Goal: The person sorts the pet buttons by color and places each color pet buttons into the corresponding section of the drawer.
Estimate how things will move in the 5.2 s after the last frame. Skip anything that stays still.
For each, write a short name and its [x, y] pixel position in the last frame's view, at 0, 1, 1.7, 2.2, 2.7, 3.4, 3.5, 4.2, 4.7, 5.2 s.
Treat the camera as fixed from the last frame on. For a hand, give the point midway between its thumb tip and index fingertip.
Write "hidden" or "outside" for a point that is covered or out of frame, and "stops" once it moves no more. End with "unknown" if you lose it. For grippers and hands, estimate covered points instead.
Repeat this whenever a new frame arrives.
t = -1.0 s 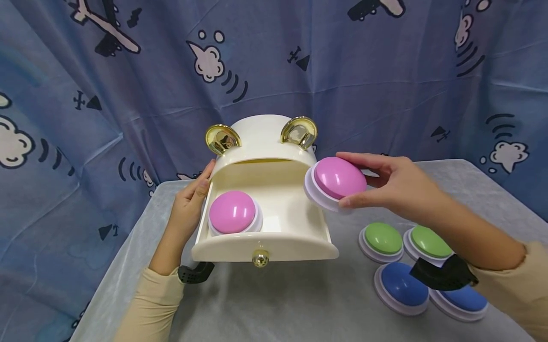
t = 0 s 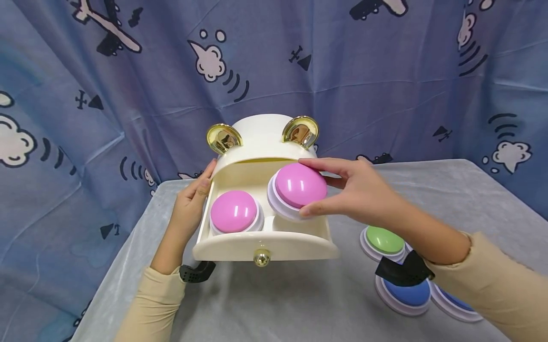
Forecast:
pink pet button: [297, 190] [291, 195] [291, 200] [291, 201] [291, 203] [288, 199] stops
right hand: [308, 185] [299, 192] [300, 197] [298, 198] [296, 201] [317, 229] [316, 240] [295, 287] [284, 282] [273, 274]

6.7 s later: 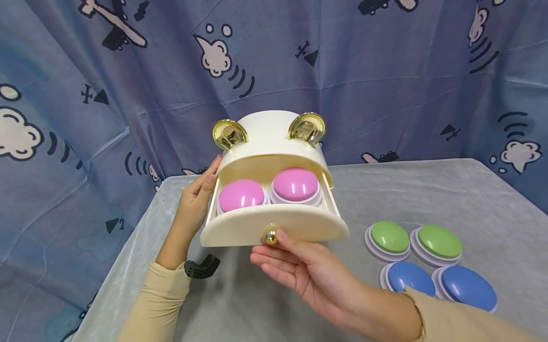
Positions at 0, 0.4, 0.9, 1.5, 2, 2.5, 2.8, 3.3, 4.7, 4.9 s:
cream arched drawer with gold knob: [273, 215] [273, 204] [273, 195] [272, 190] [272, 184] [272, 180] [272, 179] [272, 177] stops
right hand: [280, 235] [280, 223] [278, 212] [279, 203] [279, 194] [278, 188] [278, 187] [279, 184] [278, 179] [277, 179]

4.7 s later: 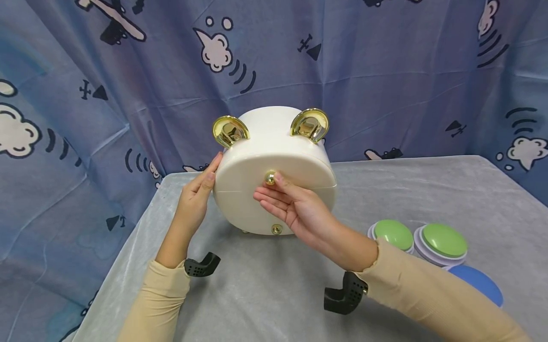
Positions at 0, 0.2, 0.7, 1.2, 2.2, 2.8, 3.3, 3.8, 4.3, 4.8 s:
cream rectangular drawer with gold knob: [262, 206] [262, 206] [262, 206] [262, 206] [273, 204] [275, 204] [276, 207] [276, 209] [276, 213] [275, 216]
right hand: [280, 177] [279, 178] [279, 203] [278, 224] [280, 208] [281, 208] [282, 215] [282, 224] [281, 233] [283, 238]

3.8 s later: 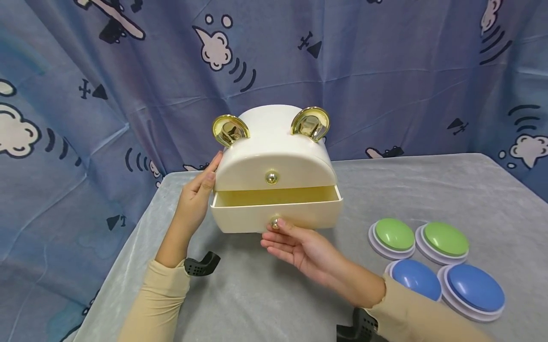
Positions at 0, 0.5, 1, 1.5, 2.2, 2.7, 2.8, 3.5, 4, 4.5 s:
cream rectangular drawer with gold knob: [276, 209] [276, 213] [276, 216] [276, 221] [277, 224] [276, 226] [276, 227] [277, 232] stops
right hand: [282, 224] [282, 232] [284, 238] [283, 245] [282, 254] [281, 259] [281, 261] [283, 271] [284, 277] [281, 286]

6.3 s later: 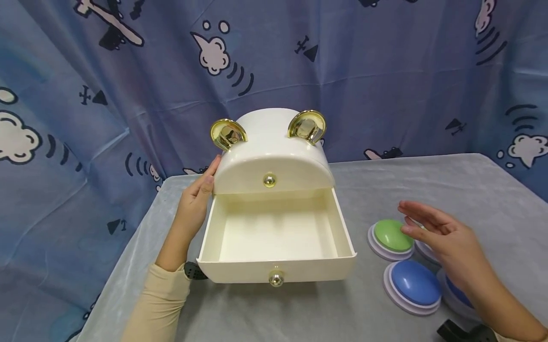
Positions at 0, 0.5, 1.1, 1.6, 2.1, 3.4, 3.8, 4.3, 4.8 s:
green pet button: [392, 238] [392, 238] [392, 238] [392, 239] [392, 239] [392, 239] [392, 237] [391, 233] [393, 223]
right hand: [411, 212] [410, 214] [404, 221] [400, 229] [398, 232] [397, 234] [399, 231] [398, 224] [399, 214]

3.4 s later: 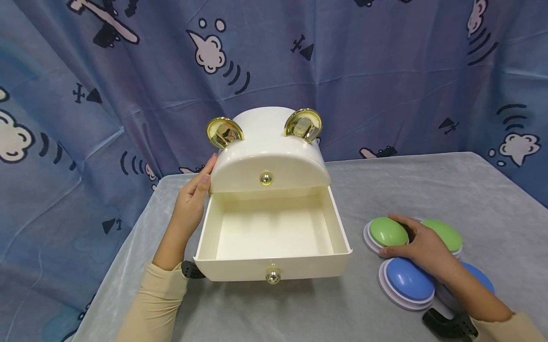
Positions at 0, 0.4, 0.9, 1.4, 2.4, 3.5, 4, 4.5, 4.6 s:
green pet button: [387, 236] [387, 234] [386, 229] [388, 219] [362, 190] [266, 201] [245, 217] [234, 225] [235, 226]
right hand: [392, 231] [394, 228] [393, 222] [394, 211] [368, 186] [274, 199] [253, 213] [242, 221] [242, 222]

